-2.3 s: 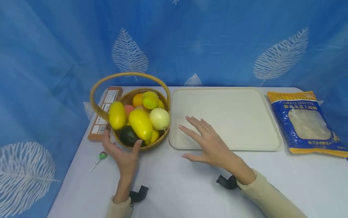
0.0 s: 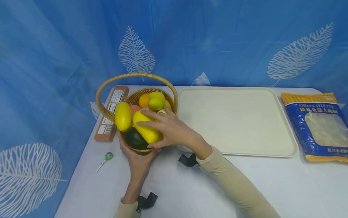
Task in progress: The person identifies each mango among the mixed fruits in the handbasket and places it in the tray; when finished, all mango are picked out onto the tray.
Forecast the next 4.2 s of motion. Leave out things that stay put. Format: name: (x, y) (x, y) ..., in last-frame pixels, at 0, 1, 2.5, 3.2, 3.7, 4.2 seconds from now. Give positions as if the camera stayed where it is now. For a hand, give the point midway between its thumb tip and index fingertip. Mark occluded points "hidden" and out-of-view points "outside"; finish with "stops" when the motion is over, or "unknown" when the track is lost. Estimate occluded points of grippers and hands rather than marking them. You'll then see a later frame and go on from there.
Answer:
yellow mango: (147, 127) (190, 86) (192, 102) (186, 106) stops
right hand: (143, 136) (188, 94) (189, 106) (160, 116) (147, 115) (148, 115)

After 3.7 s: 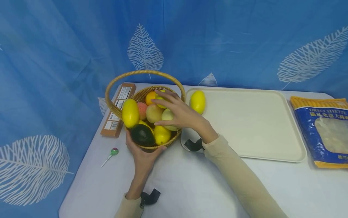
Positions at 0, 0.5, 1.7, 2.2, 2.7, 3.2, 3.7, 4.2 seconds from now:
yellow mango: (162, 99) (160, 100) (160, 115) (190, 89) (213, 81) (214, 98) stops
right hand: (155, 113) (156, 113) (161, 125) (192, 100) (213, 90) (212, 101) stops

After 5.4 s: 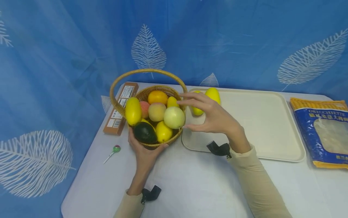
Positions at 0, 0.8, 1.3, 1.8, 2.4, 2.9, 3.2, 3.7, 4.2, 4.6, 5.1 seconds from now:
yellow mango: (133, 111) (133, 111) (133, 111) (133, 112) (142, 107) (157, 111) (167, 108) (207, 83) (233, 88) (232, 96) (231, 97)
right hand: (183, 116) (142, 123) (129, 118) (129, 120) (140, 117) (157, 122) (168, 121) (208, 93) (233, 90) (231, 98) (229, 99)

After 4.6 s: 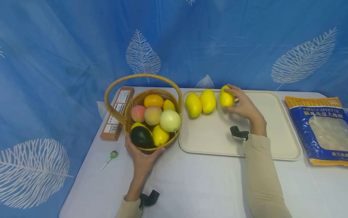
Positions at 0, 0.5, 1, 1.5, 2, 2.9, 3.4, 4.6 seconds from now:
right hand: (227, 99) (224, 100) (224, 101) (223, 98) (195, 109) (158, 148) (154, 146) (153, 144)

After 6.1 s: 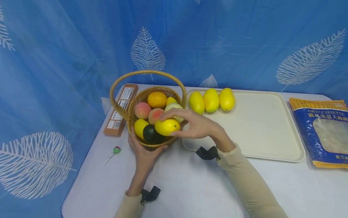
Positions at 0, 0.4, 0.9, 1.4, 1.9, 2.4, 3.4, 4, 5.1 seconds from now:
yellow mango: (167, 127) (167, 125) (199, 95) (234, 77) (249, 89) (246, 99) stops
right hand: (166, 128) (169, 129) (203, 104) (234, 87) (249, 91) (246, 102) (250, 93) (246, 86) (175, 121)

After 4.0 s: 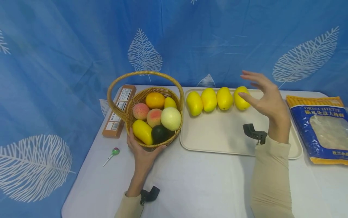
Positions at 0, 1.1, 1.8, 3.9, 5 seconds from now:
yellow mango: (142, 131) (142, 131) (140, 131) (136, 126) (135, 122)
right hand: (242, 85) (172, 121) (138, 132) (130, 139) (132, 128)

